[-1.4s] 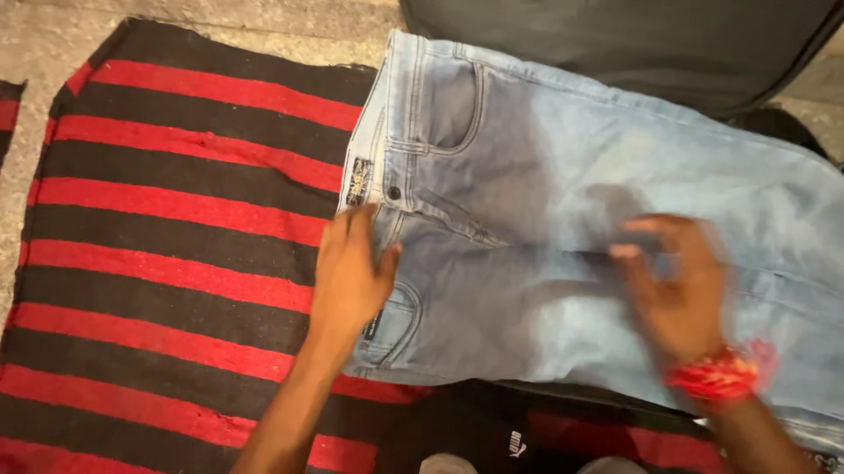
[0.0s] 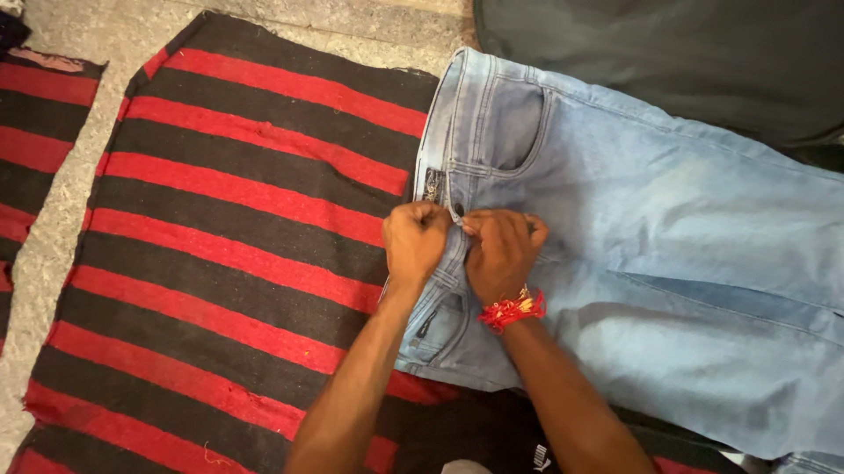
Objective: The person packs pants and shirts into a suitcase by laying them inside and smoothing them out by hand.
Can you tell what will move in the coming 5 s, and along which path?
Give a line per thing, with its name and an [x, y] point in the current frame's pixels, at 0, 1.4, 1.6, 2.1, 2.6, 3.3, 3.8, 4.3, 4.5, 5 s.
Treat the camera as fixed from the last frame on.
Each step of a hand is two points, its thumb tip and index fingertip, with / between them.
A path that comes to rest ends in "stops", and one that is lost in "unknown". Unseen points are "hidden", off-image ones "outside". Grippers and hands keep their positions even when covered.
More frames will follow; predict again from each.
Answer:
left hand: [443, 211]/[442, 215] [466, 211]/[460, 221] [470, 211]/[458, 223] [470, 212]/[463, 212] [473, 214]/[467, 210] [470, 220]/[465, 209] [466, 211]/[462, 212] [466, 210]/[461, 212] [466, 211]/[461, 214] [472, 221]/[469, 223]
right hand: [475, 221]/[471, 222] [478, 204]/[483, 204] [483, 202]/[480, 207] [485, 205]/[479, 208] [492, 212]/[484, 212] [492, 211]/[497, 201] [518, 206]/[522, 200] [513, 218]/[520, 230] [494, 228]/[500, 223] [502, 223]/[502, 221]

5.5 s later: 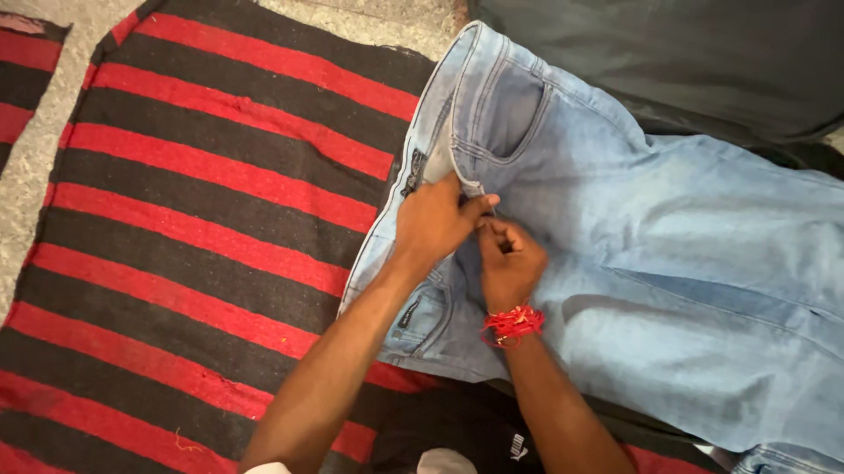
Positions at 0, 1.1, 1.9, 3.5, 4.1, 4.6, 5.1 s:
light blue jeans: [600, 267] [606, 269] [608, 269] [565, 339] [648, 115] [654, 128] [659, 132]
left hand: [496, 200]/[463, 192] [478, 192]/[467, 194] [482, 201]/[469, 204] [255, 355]/[234, 298] outside [430, 348]/[409, 316] [444, 377]/[443, 342]
right hand: [486, 223]/[485, 220] [516, 235]/[524, 240] [520, 234]/[525, 240] [813, 157]/outside outside [788, 355]/outside [821, 370]/[823, 349]

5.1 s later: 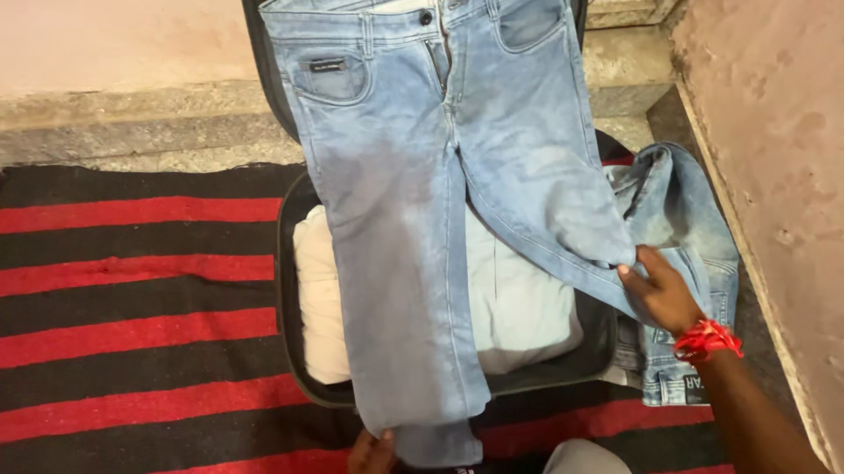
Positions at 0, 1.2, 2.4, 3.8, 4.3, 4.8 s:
light blue jeans: [458, 158] [457, 171] [464, 181] [452, 190] [451, 192] [456, 201]
left hand: [390, 426]/[380, 396] [375, 458]/[375, 426] outside/[389, 464] [429, 414]/[445, 377] [428, 419]/[438, 387] [443, 441]/[450, 380]
right hand: [620, 270]/[619, 256] [536, 424]/[547, 342] [584, 447]/[595, 410] [506, 402]/[496, 371] [489, 430]/[481, 394] [485, 432]/[486, 370]

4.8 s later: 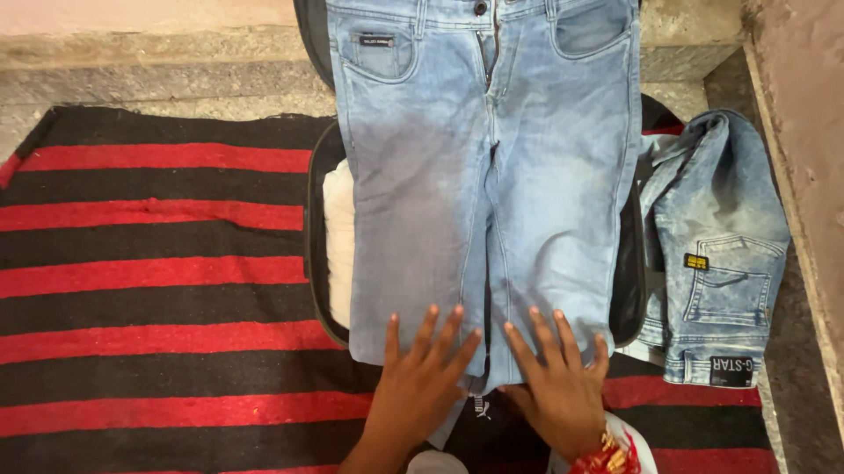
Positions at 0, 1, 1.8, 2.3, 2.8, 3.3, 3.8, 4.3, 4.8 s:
light blue jeans: [492, 161] [504, 182] [509, 185] [505, 228] [504, 229] [503, 236] [502, 244] [501, 256] [503, 265]
left hand: [462, 392]/[474, 334] [471, 447]/[468, 370] [441, 380]/[471, 348] [453, 460]/[464, 401] [462, 375]/[480, 324] [456, 390]/[472, 340] [467, 416]/[476, 340] [449, 377]/[474, 348] [465, 436]/[471, 361]
right hand: [504, 388]/[511, 327] [483, 447]/[484, 378] [519, 387]/[497, 349] [494, 454]/[486, 396] [496, 376]/[492, 326] [497, 394]/[486, 346] [491, 399]/[487, 344] [529, 395]/[498, 358] [502, 424]/[499, 363]

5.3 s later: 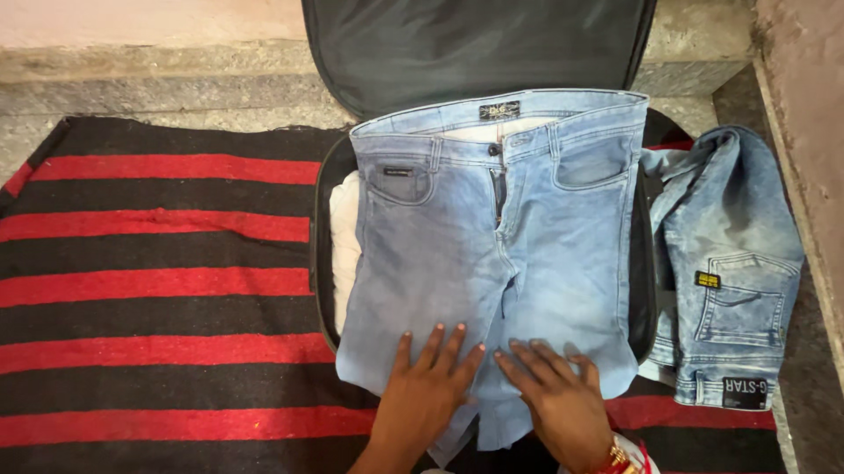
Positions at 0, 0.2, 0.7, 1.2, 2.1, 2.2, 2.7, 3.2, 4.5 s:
light blue jeans: [509, 282] [511, 303] [505, 315] [502, 338] [489, 355] [487, 367] [490, 359] stops
left hand: [471, 402]/[478, 346] [466, 433]/[477, 376] [478, 417]/[485, 339] [480, 451]/[476, 383] [473, 429]/[473, 371] [468, 449]/[471, 385] [463, 291]/[457, 260] [448, 261]/[435, 233] [374, 236]/[351, 234]
right hand: [528, 394]/[497, 351] [536, 426]/[498, 382] [515, 411]/[501, 347] [524, 441]/[502, 392] [545, 419]/[505, 375] [543, 440]/[500, 390] [495, 308]/[500, 256] [513, 253]/[525, 243] [610, 231]/[627, 224]

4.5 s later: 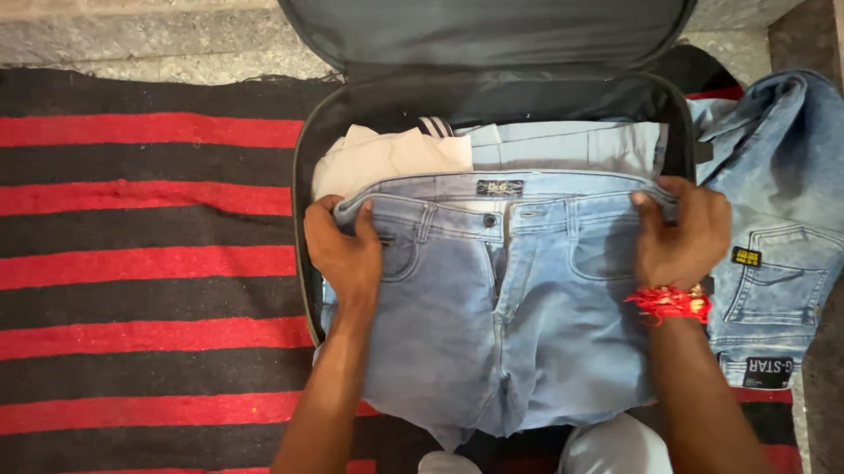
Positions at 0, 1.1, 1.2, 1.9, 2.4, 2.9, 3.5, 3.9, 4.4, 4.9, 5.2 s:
light blue jeans: [501, 340] [498, 297] [480, 308] [539, 333] [503, 197] [494, 198] [485, 181] [495, 184] [491, 202] [501, 205] [504, 213]
left hand: [366, 203]/[339, 203] [339, 245]/[353, 234] [358, 212]/[372, 199] [278, 298]/[294, 254] [356, 150]/[333, 135] [358, 107]/[348, 105] outside [340, 42]/[302, 29] [408, 293]/[387, 266] [415, 295]/[405, 263] [407, 293]/[406, 266]
right hand: [640, 199]/[662, 192] [647, 338]/[606, 295] [685, 341]/[640, 294] [821, 203]/[777, 162] [610, 146]/[641, 117] [614, 133]/[624, 128] [653, 34]/[658, 36] [641, 46]/[704, 3] [432, 339]/[466, 315] [489, 316]/[474, 274] [489, 320]/[484, 273]

